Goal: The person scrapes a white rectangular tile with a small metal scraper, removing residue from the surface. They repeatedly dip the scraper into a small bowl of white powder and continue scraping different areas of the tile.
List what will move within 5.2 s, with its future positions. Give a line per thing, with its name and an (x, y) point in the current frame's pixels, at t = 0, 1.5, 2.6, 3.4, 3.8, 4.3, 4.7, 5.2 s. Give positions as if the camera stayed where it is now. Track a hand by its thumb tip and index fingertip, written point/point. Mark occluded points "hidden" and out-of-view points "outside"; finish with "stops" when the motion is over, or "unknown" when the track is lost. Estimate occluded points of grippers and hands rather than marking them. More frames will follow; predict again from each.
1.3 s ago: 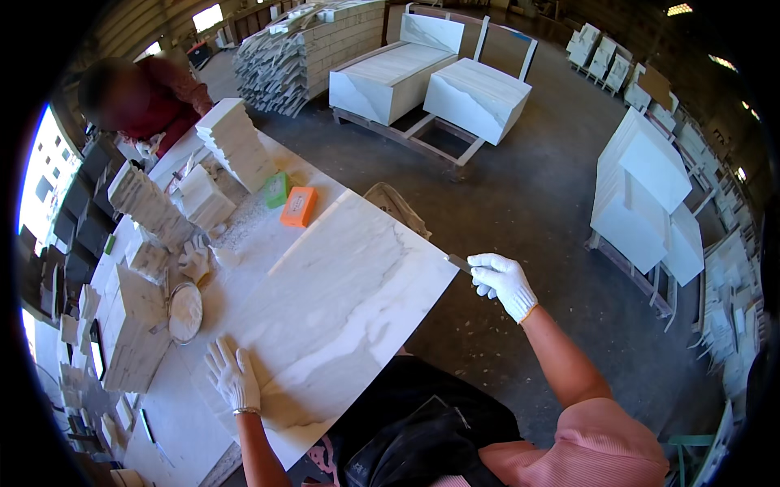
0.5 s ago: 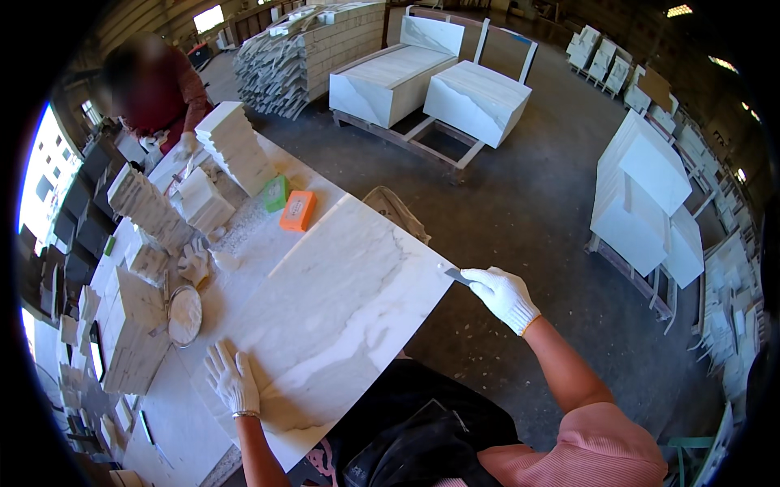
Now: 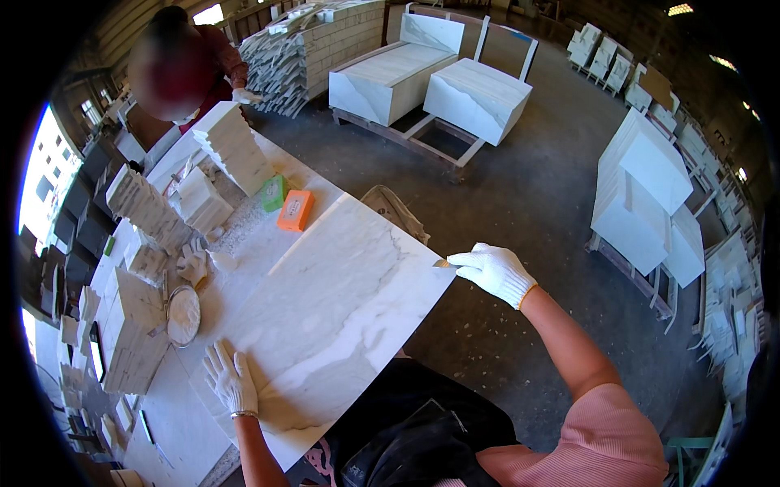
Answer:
small metal scraper: (445, 263) (447, 264) (461, 269) (412, 313) (383, 325) (338, 384) (224, 324) (212, 313)
right hand: (461, 270)/(454, 262) (464, 271)/(457, 264) (479, 276)/(472, 268) (425, 315)/(418, 313) (398, 322)/(390, 301) (353, 379)/(349, 373) (236, 326)/(230, 317) (215, 313)/(217, 308)

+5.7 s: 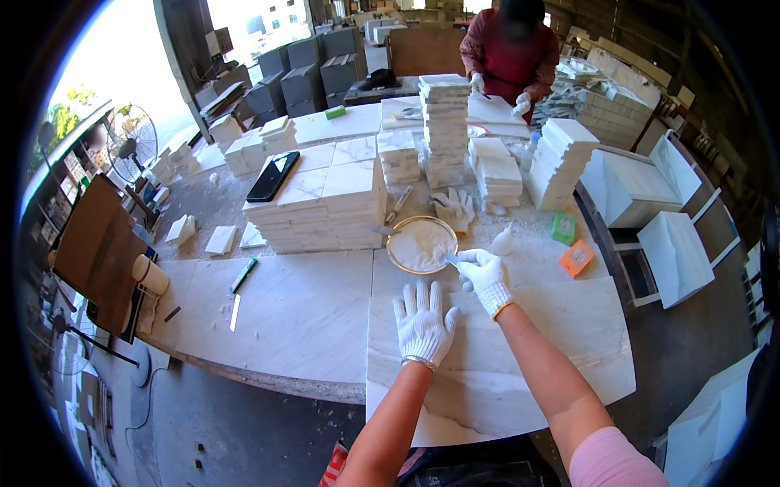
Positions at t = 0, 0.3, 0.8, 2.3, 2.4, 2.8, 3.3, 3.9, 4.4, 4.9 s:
small metal scraper: (452, 259) (450, 262) (462, 260) (599, 378) (600, 376) (601, 375) (595, 378) (596, 373) (602, 378) (534, 314)
right hand: (453, 260)/(457, 261) (452, 262)/(455, 262) (476, 270)/(472, 262) (604, 389)/(604, 380) (605, 388)/(607, 378) (604, 391)/(605, 379) (600, 394)/(598, 382) (603, 390)/(599, 377) (609, 394)/(606, 383) (547, 326)/(541, 311)

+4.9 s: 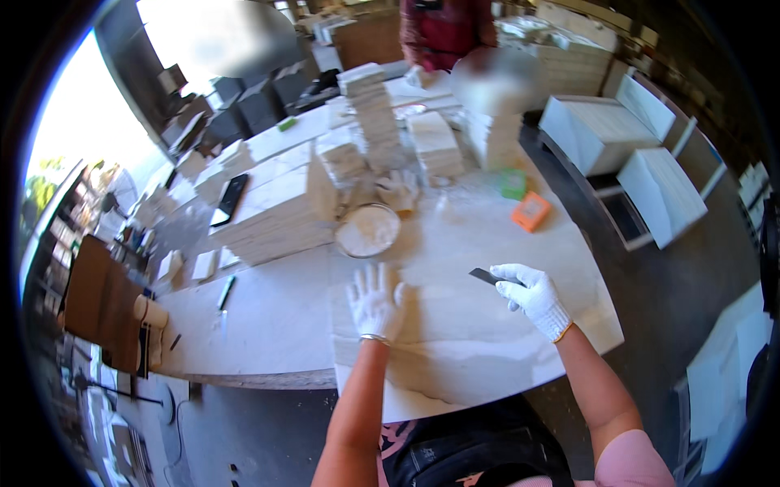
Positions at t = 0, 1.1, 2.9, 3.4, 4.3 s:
small metal scraper: (484, 276) (392, 243) (579, 365) (584, 356) (417, 228)
right hand: (499, 286)/(492, 272) (400, 248)/(397, 240) (588, 377)/(589, 366) (594, 370)/(590, 358) (430, 235)/(426, 224)

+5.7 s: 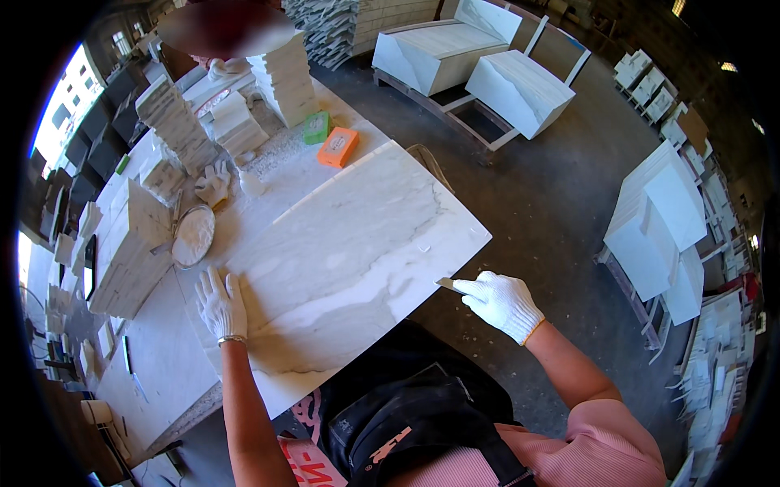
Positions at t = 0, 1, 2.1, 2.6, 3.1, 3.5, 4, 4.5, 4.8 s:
small metal scraper: (447, 284) (466, 298) (362, 333) (349, 344) (440, 304) (465, 265) (443, 279) (426, 279) (420, 276)
large white marble tile: (344, 268) (344, 268) (344, 268) (344, 268) (331, 274) (331, 275) (315, 291) (307, 286) (296, 280)
left hand: (230, 278)/(209, 269) (213, 370)/(189, 360) (246, 431)/(253, 411) (247, 421)/(261, 402) (255, 405)/(275, 387) (256, 401)/(267, 387) (248, 421)/(256, 406) (251, 421)/(251, 404) (242, 411)/(242, 394)
right hand: (470, 298)/(458, 286) (474, 308)/(476, 309) (378, 338)/(377, 337) (363, 349)/(365, 349) (459, 311)/(453, 312) (474, 276)/(468, 274) (457, 286)/(454, 286) (443, 288)/(439, 286) (436, 286)/(431, 285)

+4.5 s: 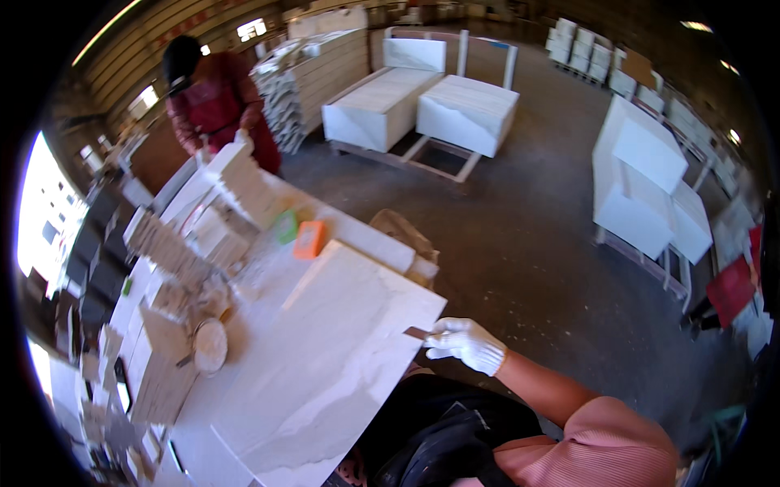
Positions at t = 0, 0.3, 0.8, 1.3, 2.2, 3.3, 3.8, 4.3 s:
small metal scraper: (418, 334) (411, 333) (427, 327) (303, 424) (251, 400) stops
small white glue bottle: (245, 292) (245, 292) (245, 292) (245, 292) (250, 293) (451, 291) stops
left hand: outside/(300, 478) (291, 484)/(288, 471) (324, 486)/(338, 475) (295, 409)/(319, 388) (236, 391)/(250, 376) stops
right hand: (436, 337)/(432, 336) (428, 338)/(425, 338) (439, 332)/(438, 332) (328, 425)/(301, 401) (245, 296)/(254, 290) (454, 295)/(451, 289) (448, 292)/(445, 287) (445, 292)/(444, 287)

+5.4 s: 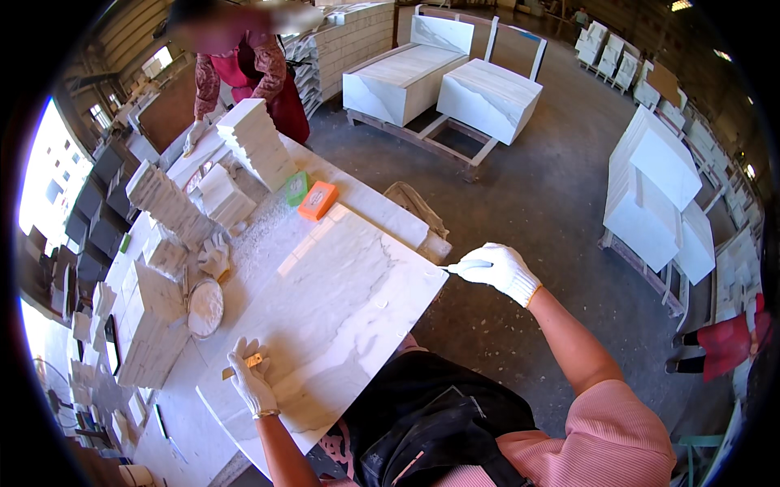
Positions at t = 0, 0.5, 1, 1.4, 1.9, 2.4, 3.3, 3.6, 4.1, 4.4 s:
small white glue bottle: (464, 267) (442, 310) (432, 325) (432, 324) (432, 323) (415, 297) (408, 293) (409, 293) (393, 264) (298, 262)
right hand: (466, 272)/(463, 268) (445, 317)/(440, 308) (433, 333)/(430, 322) (431, 331)/(429, 322) (430, 331)/(430, 320) (418, 304)/(415, 299) (410, 301)/(409, 293) (411, 302)/(411, 292) (390, 274)/(386, 264) (299, 271)/(298, 260)

